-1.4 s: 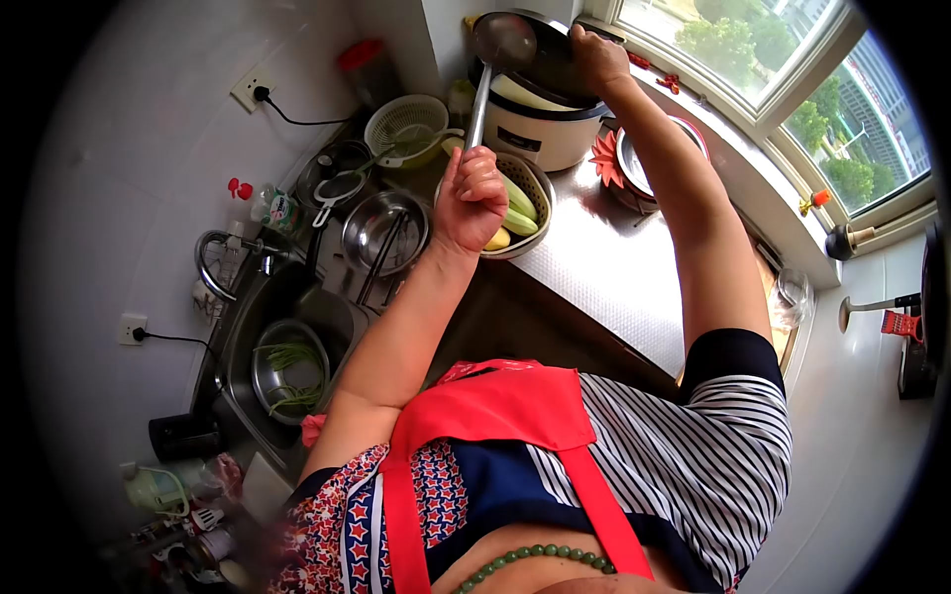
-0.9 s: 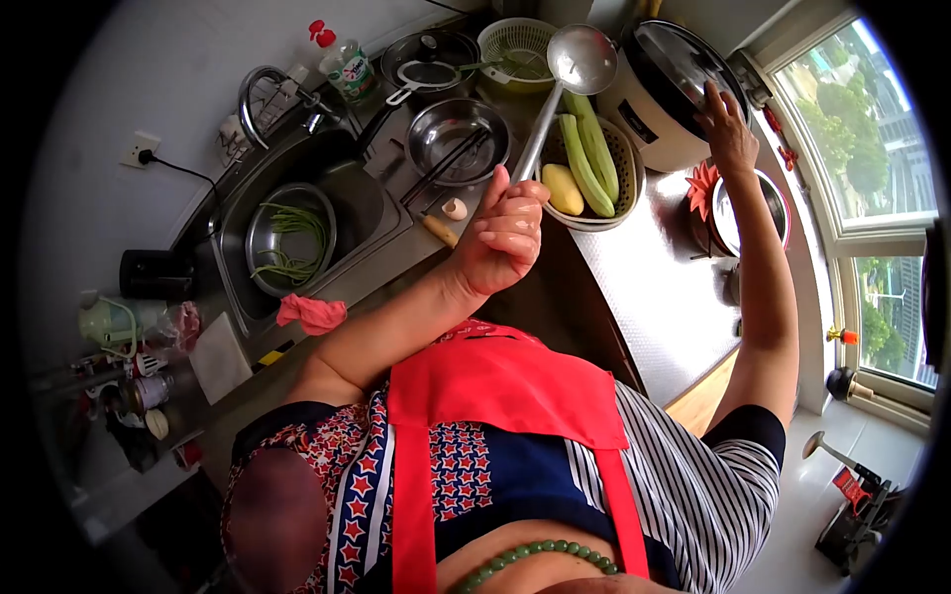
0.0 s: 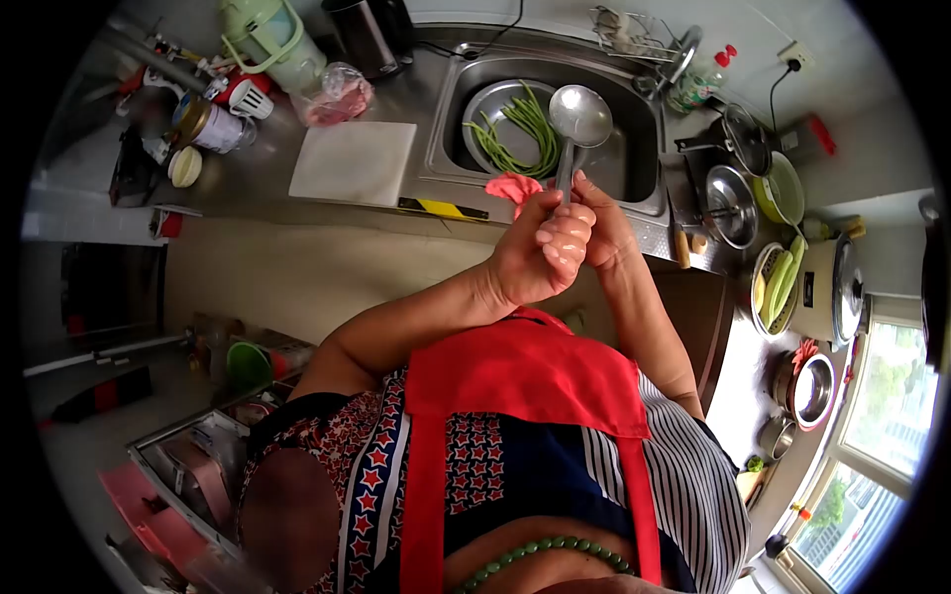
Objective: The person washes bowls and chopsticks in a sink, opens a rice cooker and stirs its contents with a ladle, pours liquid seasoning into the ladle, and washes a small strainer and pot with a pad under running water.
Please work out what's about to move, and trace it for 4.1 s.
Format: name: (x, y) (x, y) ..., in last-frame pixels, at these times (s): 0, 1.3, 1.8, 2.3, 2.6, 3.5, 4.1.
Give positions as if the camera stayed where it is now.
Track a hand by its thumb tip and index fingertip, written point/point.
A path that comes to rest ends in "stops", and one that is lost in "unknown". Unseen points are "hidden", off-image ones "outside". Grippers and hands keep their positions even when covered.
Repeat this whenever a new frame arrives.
steel ladle: (569, 146) (134, 254) (113, 233) (114, 197) (116, 192) (107, 211) (104, 205)
white and blue seasoning packet: hidden (155, 148) (155, 148) (155, 148) (155, 148) (128, 160) (127, 169)
left hand: (563, 195)/(556, 216) (142, 264)/(146, 261) (115, 244)/(121, 240) (112, 209)/(118, 207) (112, 205)/(118, 204) (103, 225)/(109, 224) (101, 217)/(106, 215)
right hand: (584, 171)/(560, 181) (145, 258)/(150, 263) (125, 224)/(129, 230) (162, 152)/(171, 141) (155, 157)/(163, 144) (132, 157)/(135, 156) (132, 158)/(133, 154)

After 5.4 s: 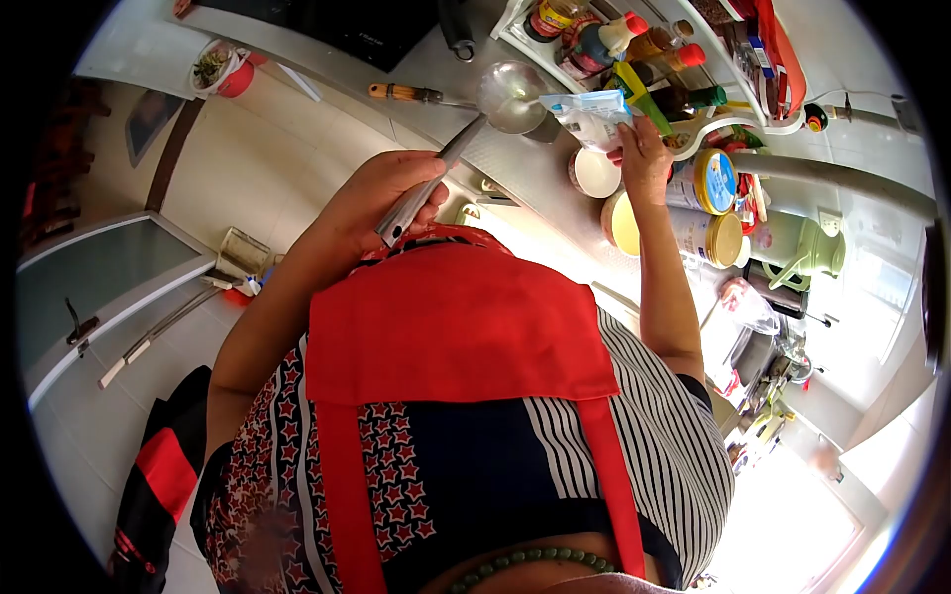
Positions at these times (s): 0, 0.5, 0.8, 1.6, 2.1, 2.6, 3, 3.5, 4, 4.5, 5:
steel ladle: (474, 126) (475, 122) (474, 122) (446, 114) (487, 114) (550, 118) (550, 117) (533, 115) (551, 120) (567, 123) (653, 255)
white and blue seasoning packet: (591, 117) (591, 115) (597, 113) (540, 35) (531, 40) stops
left hand: (441, 164)/(459, 170) (438, 163)/(457, 166) (438, 163)/(456, 166) (408, 159)/(427, 161) (444, 155)/(460, 159) (507, 149)/(518, 156) (509, 147)/(520, 155) (495, 145)/(508, 152) (508, 145)/(522, 156) (523, 154)/(531, 160) (602, 248)/(596, 259)
right hand: (623, 127)/(624, 127) (621, 126)/(621, 128) (623, 124)/(619, 124) (550, 54)/(550, 55) (564, 76)/(570, 68) (648, 140)/(667, 141) (653, 121)/(651, 117) (669, 121)/(676, 116) (648, 144)/(651, 135) (570, 160)/(563, 150) (603, 281)/(602, 267)

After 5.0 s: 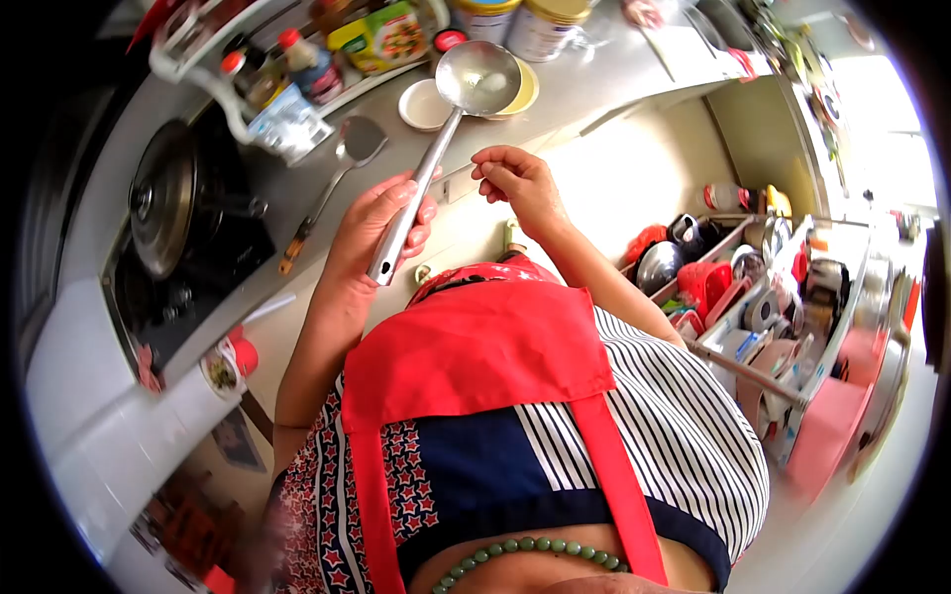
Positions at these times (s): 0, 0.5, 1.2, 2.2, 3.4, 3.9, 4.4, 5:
steel ladle: (452, 122) (705, 134) (769, 101) (831, 106) (856, 94) (855, 94) (858, 92) (833, 72)
round steel rice cooker lid: hidden hidden hidden hidden (837, 67) (823, 64) (827, 50) (816, 36)
left hand: (410, 182)/(438, 179) (691, 154)/(690, 161) (769, 118)/(769, 122) (828, 118)/(824, 118) (836, 71)/(836, 69) (826, 62)/(826, 58) (831, 42)/(829, 40) (816, 36)/(814, 34)
right hand: (487, 167)/(476, 161) (720, 170)/(713, 163) (783, 125)/(776, 123) (834, 120)/(829, 117) (861, 107)/(860, 107) (860, 107)/(858, 106) (865, 106)/(863, 104) (835, 76)/(834, 76)

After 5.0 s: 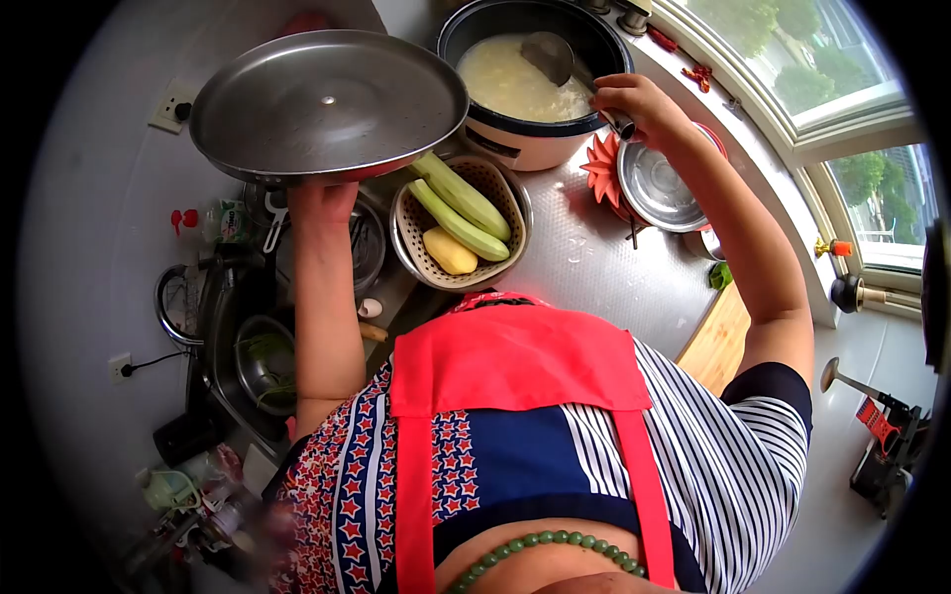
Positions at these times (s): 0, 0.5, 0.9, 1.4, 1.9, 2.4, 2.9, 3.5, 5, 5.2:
steel ladle: (580, 80) (558, 92) (547, 44) (533, 78) (559, 69) (605, 105) (556, 57) (588, 91) (549, 105) (553, 85)
round steel rice cooker lid: (328, 104) (323, 117) (331, 116) (328, 121) (335, 116) (351, 115) (356, 117) (366, 116) (355, 134) (357, 130)
left hand: (303, 137)/(317, 114) (298, 156)/(314, 130) (296, 151)/(320, 128) (293, 156)/(316, 135) (297, 154)/(321, 133) (308, 150)/(338, 129) (312, 151)/(342, 132) (325, 149)/(354, 131) (314, 172)/(346, 148) (317, 162)/(347, 142)
right hand: (595, 98)/(596, 96) (614, 102)/(603, 106) (605, 97)/(582, 59) (572, 79)/(564, 81) (636, 80)/(611, 79) (688, 129)/(647, 104) (592, 87)/(571, 60) (654, 121)/(624, 99) (617, 93)/(590, 99) (635, 89)/(603, 89)

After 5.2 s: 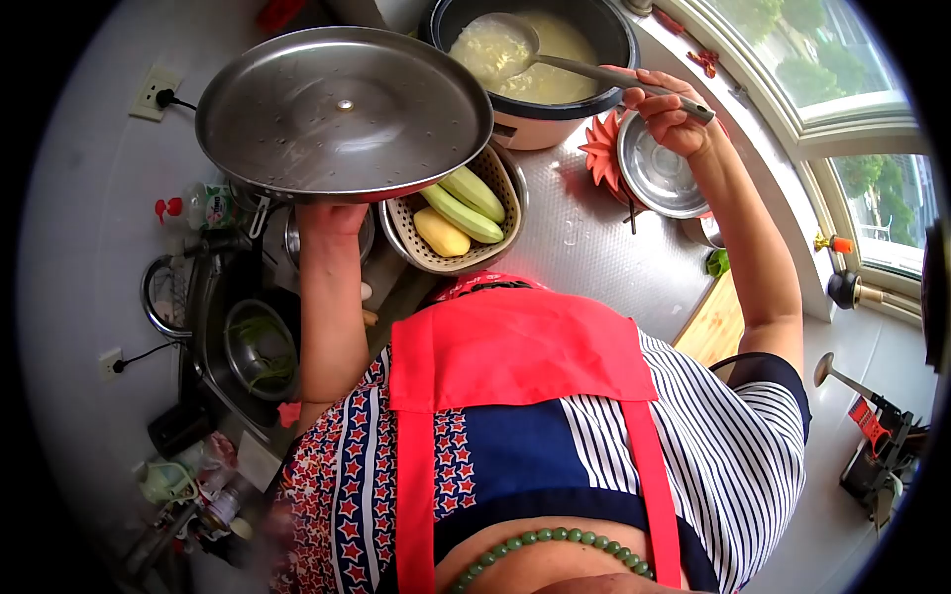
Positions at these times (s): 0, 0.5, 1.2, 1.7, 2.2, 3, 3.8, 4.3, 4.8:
steel ladle: (556, 62) (600, 36) (549, 76) (564, 76) (566, 73) (596, 54) (566, 81) (559, 73) (585, 47)
right hand: (644, 70)/(609, 69) (624, 74)/(615, 62) (604, 62)/(603, 75) (640, 75)/(637, 85) (646, 75)/(645, 86) (607, 78)/(599, 74) (637, 78)/(637, 90) (624, 71)/(622, 90) (612, 67)/(590, 39)

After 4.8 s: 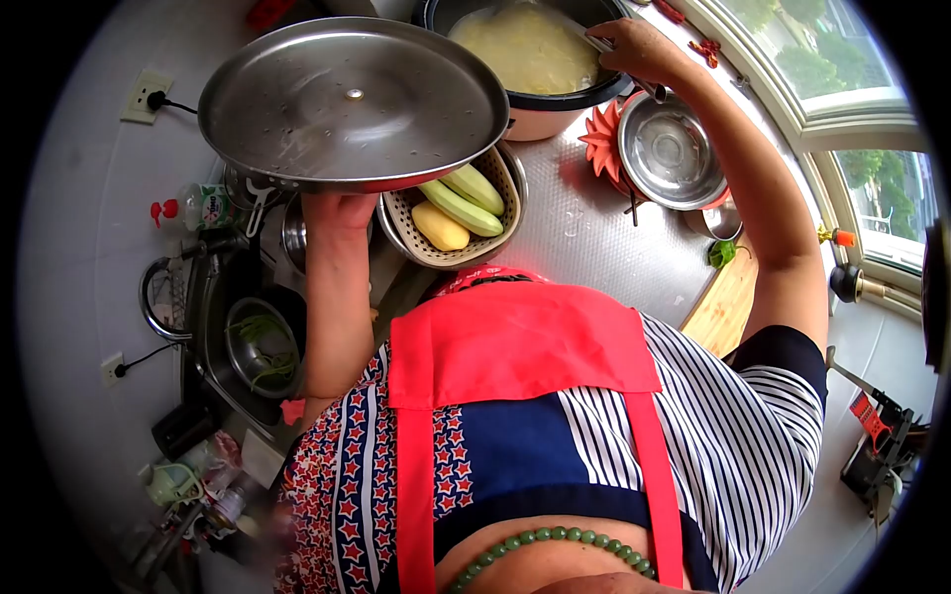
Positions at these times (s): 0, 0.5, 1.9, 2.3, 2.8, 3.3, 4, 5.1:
steel ladle: (584, 36) (602, 69) (561, 42) (573, 60) (563, 41) (567, 42) (605, 42) (594, 13)
round steel rice cooker lid: (354, 98) (357, 100) (340, 113) (341, 111) (346, 107) (342, 109) (346, 109) (351, 108)
left hand: (304, 139)/(338, 114) (306, 138)/(337, 115) (295, 153)/(326, 129) (304, 152)/(330, 126) stops
right hand: (613, 56)/(590, 27) (658, 63)/(636, 71) (592, 33)/(591, 51) (639, 52)/(643, 72) (609, 91)/(591, 62) (644, 94)/(611, 62) (656, 77)/(623, 62) (687, 60)/(654, 45)

